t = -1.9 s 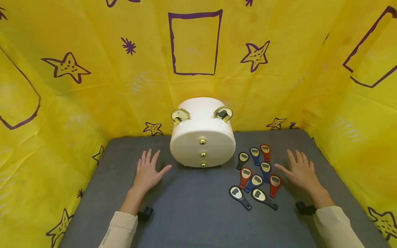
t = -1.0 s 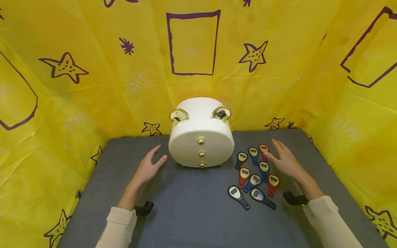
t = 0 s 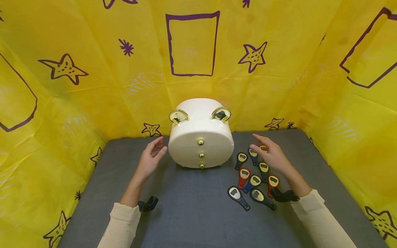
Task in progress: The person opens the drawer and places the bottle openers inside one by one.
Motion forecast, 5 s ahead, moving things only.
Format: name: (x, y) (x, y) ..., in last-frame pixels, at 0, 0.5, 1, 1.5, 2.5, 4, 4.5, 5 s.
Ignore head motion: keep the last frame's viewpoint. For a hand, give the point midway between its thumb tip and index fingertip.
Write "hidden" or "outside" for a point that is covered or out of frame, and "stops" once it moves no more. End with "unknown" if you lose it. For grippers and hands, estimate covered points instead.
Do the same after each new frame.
white drawer with gold knob: (200, 140) (200, 140) (200, 140) (200, 140) (201, 141) (203, 165) stops
left hand: (161, 142) (164, 139) (168, 135) stops
right hand: (251, 141) (241, 140) (224, 141) (202, 147) (197, 151) (200, 185) (201, 186) (218, 183)

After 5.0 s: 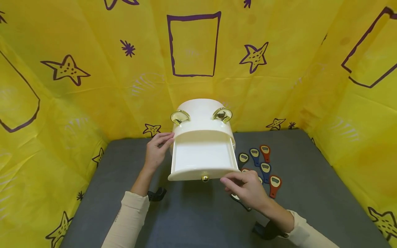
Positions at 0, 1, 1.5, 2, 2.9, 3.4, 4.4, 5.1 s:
red bottle opener: (265, 152) (265, 152) (265, 152) (265, 152) (266, 151) (265, 151) (266, 138) (260, 124)
right hand: (220, 184) (257, 142) (261, 141) (263, 147) (266, 158) (267, 158) (268, 144) (262, 130)

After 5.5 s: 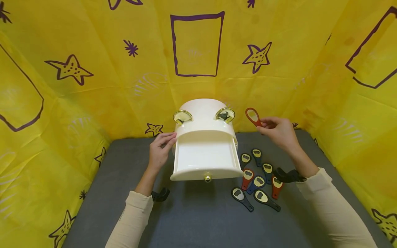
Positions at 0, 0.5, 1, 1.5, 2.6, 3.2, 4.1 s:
red bottle opener: (255, 119) (239, 119) (213, 135) (198, 150) (194, 158) stops
right hand: (258, 125) (244, 126) (218, 141) (204, 155) (235, 130) (254, 132) (256, 144)

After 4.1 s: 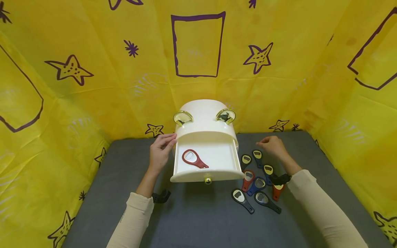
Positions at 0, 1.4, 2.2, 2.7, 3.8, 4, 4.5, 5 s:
blue bottle opener: (258, 157) (258, 156) (255, 155) (257, 152) (263, 129) (262, 125) (257, 119) (250, 115)
right hand: (257, 145) (258, 162) (257, 161) (259, 159) (264, 133) (263, 129) (258, 123) (251, 120)

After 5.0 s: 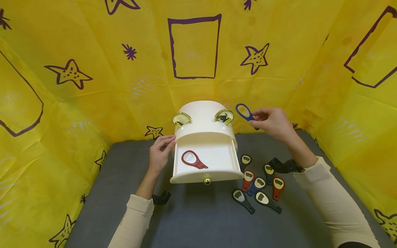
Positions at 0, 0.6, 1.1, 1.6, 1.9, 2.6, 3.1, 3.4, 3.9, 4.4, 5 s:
blue bottle opener: (247, 115) (238, 118) (225, 130) (212, 147) (209, 150) (208, 156) stops
right hand: (249, 120) (241, 124) (229, 136) (216, 152) (212, 155) (212, 149) (235, 143) (248, 143) (264, 150) (271, 163) (278, 184)

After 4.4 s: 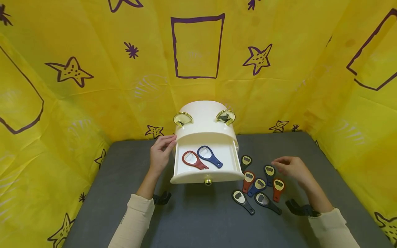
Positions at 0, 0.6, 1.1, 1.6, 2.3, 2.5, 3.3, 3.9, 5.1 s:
red bottle opener: (278, 189) (278, 189) (280, 189) (282, 186) (282, 184) (282, 182) (281, 173) (283, 165) (281, 144)
right hand: (272, 164) (279, 186) (279, 194) (282, 194) (282, 189) (283, 188) (283, 179) (282, 168) (282, 148)

